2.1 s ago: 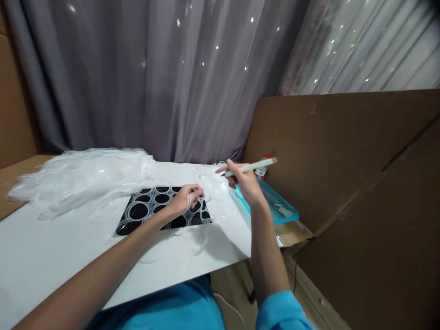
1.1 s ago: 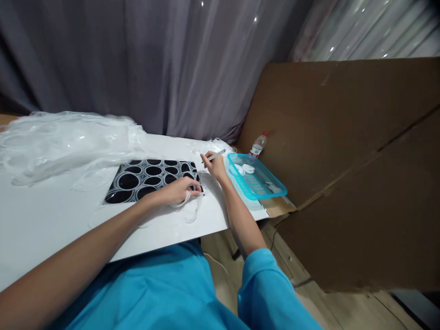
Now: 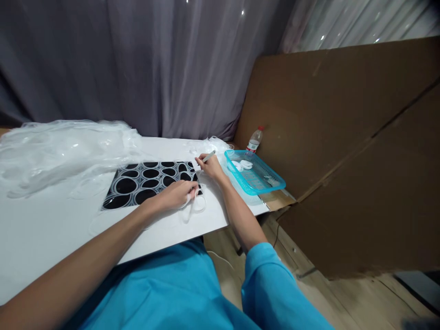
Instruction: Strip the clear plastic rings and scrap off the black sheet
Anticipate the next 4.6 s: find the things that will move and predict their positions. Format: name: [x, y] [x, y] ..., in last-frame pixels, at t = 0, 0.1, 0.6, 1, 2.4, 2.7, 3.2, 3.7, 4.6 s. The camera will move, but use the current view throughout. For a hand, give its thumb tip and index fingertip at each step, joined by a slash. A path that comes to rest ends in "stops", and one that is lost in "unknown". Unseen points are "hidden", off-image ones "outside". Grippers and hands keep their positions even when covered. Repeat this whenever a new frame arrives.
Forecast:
white pen-shaped craft knife: [208, 157] [208, 157] [207, 157] [206, 158] [205, 159] [217, 163] [216, 198] [215, 200] [207, 199]
right hand: [195, 158]/[199, 165] [195, 158]/[199, 165] [195, 159]/[197, 163] [195, 162]/[197, 165] [195, 162]/[197, 166] [197, 163]/[203, 166] [202, 189]/[201, 190] [200, 191]/[200, 193] [197, 191]/[196, 196]

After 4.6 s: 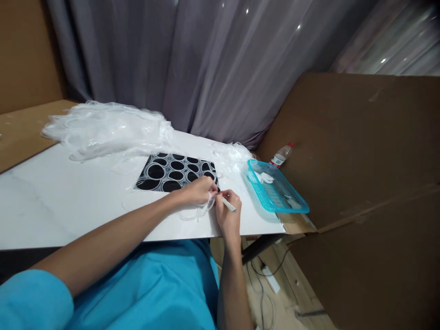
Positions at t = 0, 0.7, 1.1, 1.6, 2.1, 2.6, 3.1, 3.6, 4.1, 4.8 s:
white pen-shaped craft knife: [228, 203] [234, 205] [239, 206] [247, 208] [243, 207] [240, 205] [235, 204] [234, 204] [235, 204] [217, 152]
bunch of clear plastic rings and scrap: [207, 202] [205, 196] [209, 203] [211, 202] [210, 199] [210, 197] [211, 194] [204, 174] [186, 154] [174, 170]
left hand: [216, 194]/[214, 200] [216, 183]/[216, 185] [218, 198]/[220, 198] [220, 201]/[220, 201] [217, 199]/[217, 198] [217, 198]/[216, 195] [218, 191]/[217, 191] [215, 161]/[211, 163] [192, 138]/[190, 141] [187, 165]/[183, 160]
right hand: [219, 193]/[217, 197] [224, 193]/[221, 195] [227, 193]/[225, 193] [233, 193]/[232, 193] [229, 196]/[226, 195] [228, 194]/[223, 197] [222, 195]/[219, 201] [223, 195]/[219, 201] [224, 195]/[219, 201] [203, 147]/[201, 148]

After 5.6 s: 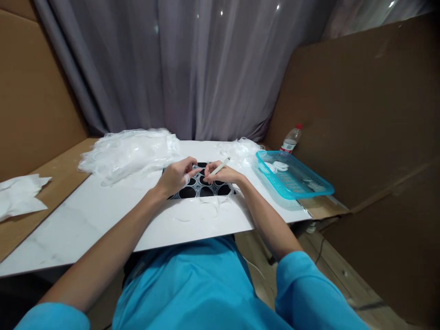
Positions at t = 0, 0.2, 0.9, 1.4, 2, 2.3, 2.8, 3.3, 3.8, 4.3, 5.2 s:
bunch of clear plastic rings and scrap: [186, 179] [188, 186] [194, 192] stops
left hand: [198, 170]/[196, 167] [200, 177]/[198, 181] [201, 185]/[203, 188] [201, 185]/[202, 189] [200, 186]/[201, 189] [200, 186]/[201, 189] [199, 187]/[201, 189] stops

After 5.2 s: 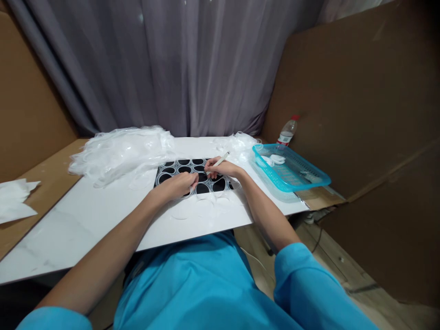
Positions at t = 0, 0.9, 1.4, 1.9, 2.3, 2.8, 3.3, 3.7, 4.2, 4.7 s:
white pen-shaped craft knife: [219, 162] [218, 163] [216, 165] [211, 167] [208, 166] [208, 166] [207, 166] [208, 168] stops
right hand: [204, 170]/[207, 170] [203, 170]/[206, 170] [203, 178]/[206, 174] [200, 180]/[202, 177] [199, 180]/[203, 176] [198, 179]/[203, 176] [197, 180]/[202, 177] [198, 181]/[201, 179] stops

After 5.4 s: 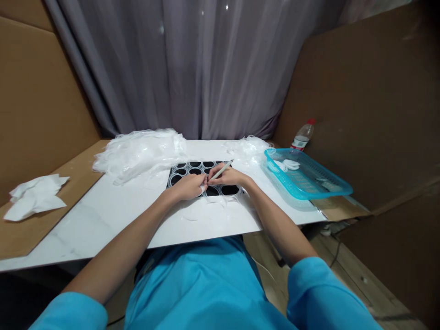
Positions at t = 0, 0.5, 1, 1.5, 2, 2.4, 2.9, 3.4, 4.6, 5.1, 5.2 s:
left hand: [205, 186]/[205, 187] [205, 187]/[205, 188] [205, 186]/[205, 187] [205, 186]/[205, 187] [205, 185]/[205, 186] [204, 184]/[205, 185] [203, 185]/[204, 185] [204, 185]/[203, 185] [204, 182]/[205, 181] stops

